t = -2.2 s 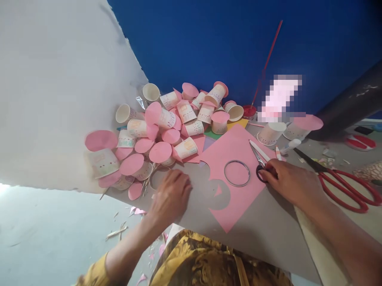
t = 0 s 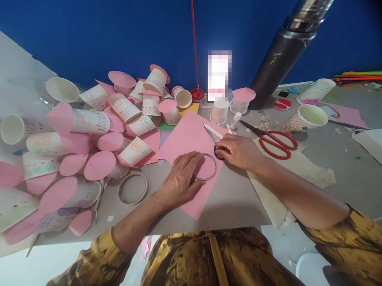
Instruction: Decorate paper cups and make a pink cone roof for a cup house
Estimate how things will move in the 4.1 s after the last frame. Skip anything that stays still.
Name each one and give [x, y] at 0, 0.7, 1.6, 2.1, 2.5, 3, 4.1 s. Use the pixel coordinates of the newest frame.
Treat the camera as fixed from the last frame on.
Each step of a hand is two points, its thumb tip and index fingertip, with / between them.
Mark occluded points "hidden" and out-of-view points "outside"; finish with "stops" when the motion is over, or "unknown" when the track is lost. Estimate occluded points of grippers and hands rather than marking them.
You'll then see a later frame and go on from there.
left hand: [203, 179]/[206, 156] [194, 178]/[197, 165] [198, 192]/[183, 165] [199, 192]/[184, 165] [198, 192]/[185, 165] [200, 189]/[196, 170] [208, 178]/[202, 162]
right hand: [217, 150]/[218, 152] [219, 151]/[218, 153] [206, 185]/[196, 158] [206, 185]/[197, 161] [207, 186]/[196, 161] [204, 178]/[199, 153] [222, 137]/[221, 132]

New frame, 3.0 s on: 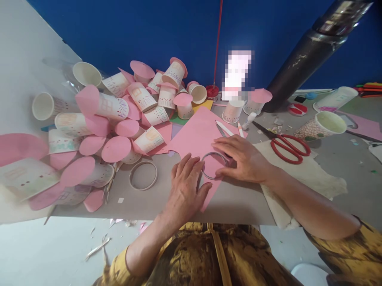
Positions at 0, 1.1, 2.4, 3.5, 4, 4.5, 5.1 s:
white marker with purple end: [225, 129] [225, 129] [232, 138] [248, 162] [262, 166] [222, 132] [189, 152]
left hand: [208, 182]/[205, 164] [215, 173]/[211, 157] [217, 174]/[210, 160] [217, 174]/[210, 159] [218, 175]/[211, 161] [216, 176]/[213, 170] [218, 183]/[220, 169]
right hand: [213, 172]/[210, 147] [233, 135]/[233, 131] [234, 133]/[232, 138] [250, 161]/[246, 163] [265, 167]/[257, 163] [219, 127]/[221, 134] [182, 143]/[195, 148]

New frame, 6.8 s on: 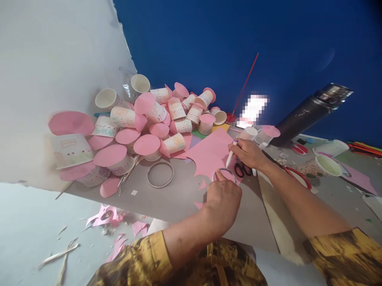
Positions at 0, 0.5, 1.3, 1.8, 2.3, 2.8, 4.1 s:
thin metal ring: [225, 178] [225, 178] [225, 178] [225, 178] [225, 178] [225, 180] [186, 169]
white marker with purple end: [231, 154] [267, 191] [234, 207] [234, 207] [256, 202] [286, 188] [281, 180]
left hand: [224, 194]/[227, 185] [221, 182]/[224, 182] [216, 178]/[218, 178] [209, 181]/[217, 179] [210, 180]/[215, 180] [224, 179]/[223, 169] [195, 179]/[199, 176]
right hand: [229, 145]/[232, 152] [267, 190]/[265, 193] [231, 209]/[228, 205] [231, 209]/[228, 207] [255, 202]/[251, 201] [284, 192]/[278, 186] [241, 185]/[240, 181]

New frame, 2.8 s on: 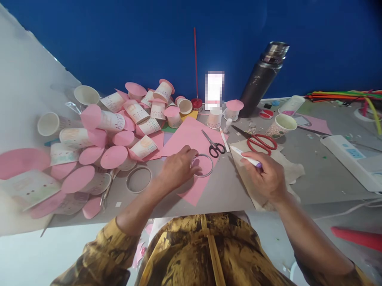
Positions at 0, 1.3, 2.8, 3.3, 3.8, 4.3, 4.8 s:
thin metal ring: [202, 165] [159, 169] [159, 169] [159, 169] [159, 169] [159, 169] hidden
pink paper sheet: [192, 149] [192, 149] [164, 136] [168, 156] [171, 154] [175, 155] [168, 145]
black-handled scissors: [213, 145] [213, 145] [210, 167] [208, 152] [206, 135] [213, 130] [209, 171]
left hand: [198, 166]/[196, 157] [167, 175]/[173, 171] [163, 151]/[162, 166] [143, 141]/[146, 140] [154, 160]/[154, 166] [172, 169]/[169, 179] [177, 149]/[172, 166]
right hand: [245, 161]/[241, 158] [215, 166]/[215, 162] [209, 181]/[210, 186] [213, 155]/[204, 163] [200, 138]/[203, 149] [196, 138]/[206, 141] [211, 178]/[202, 186]

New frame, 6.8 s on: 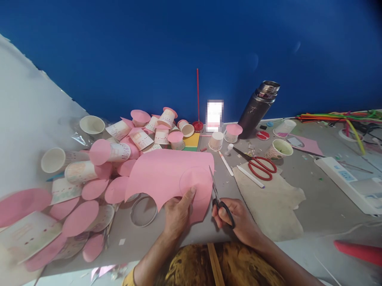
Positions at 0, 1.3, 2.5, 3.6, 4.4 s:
pink paper sheet: [173, 176] [173, 176] hidden [182, 178] [187, 179]
black-handled scissors: [218, 202] [216, 206] [214, 212] [216, 216] [216, 217]
left hand: [195, 187]/[194, 205] [187, 186]/[184, 191] unknown
right hand: [217, 207]/[214, 221] [211, 214]/[218, 228] [210, 225]/[215, 234] [215, 227]/[218, 238] [215, 229]/[218, 240]

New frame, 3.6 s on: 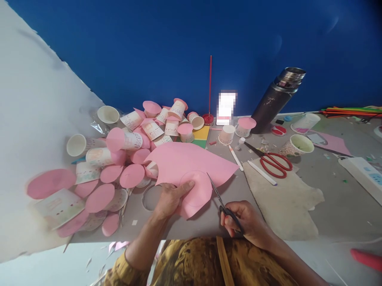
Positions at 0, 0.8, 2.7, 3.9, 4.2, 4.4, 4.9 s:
pink paper sheet: [191, 168] [196, 170] [202, 173] [204, 173] [220, 161] [224, 164] [221, 173]
black-handled scissors: [223, 207] [223, 209] [222, 213] [224, 211] [232, 201] [227, 197] [226, 201]
left hand: [195, 183]/[186, 189] [195, 183]/[189, 186] [193, 190]/[190, 185] [193, 187]/[189, 177] [191, 196]/[192, 197] [200, 199]/[206, 187] [205, 185]/[201, 191]
right hand: [222, 218]/[224, 229] [222, 220]/[225, 231] [222, 229]/[230, 237] [222, 224]/[231, 235] [224, 205]/[230, 216] [217, 206]/[222, 216] [222, 207]/[222, 220]

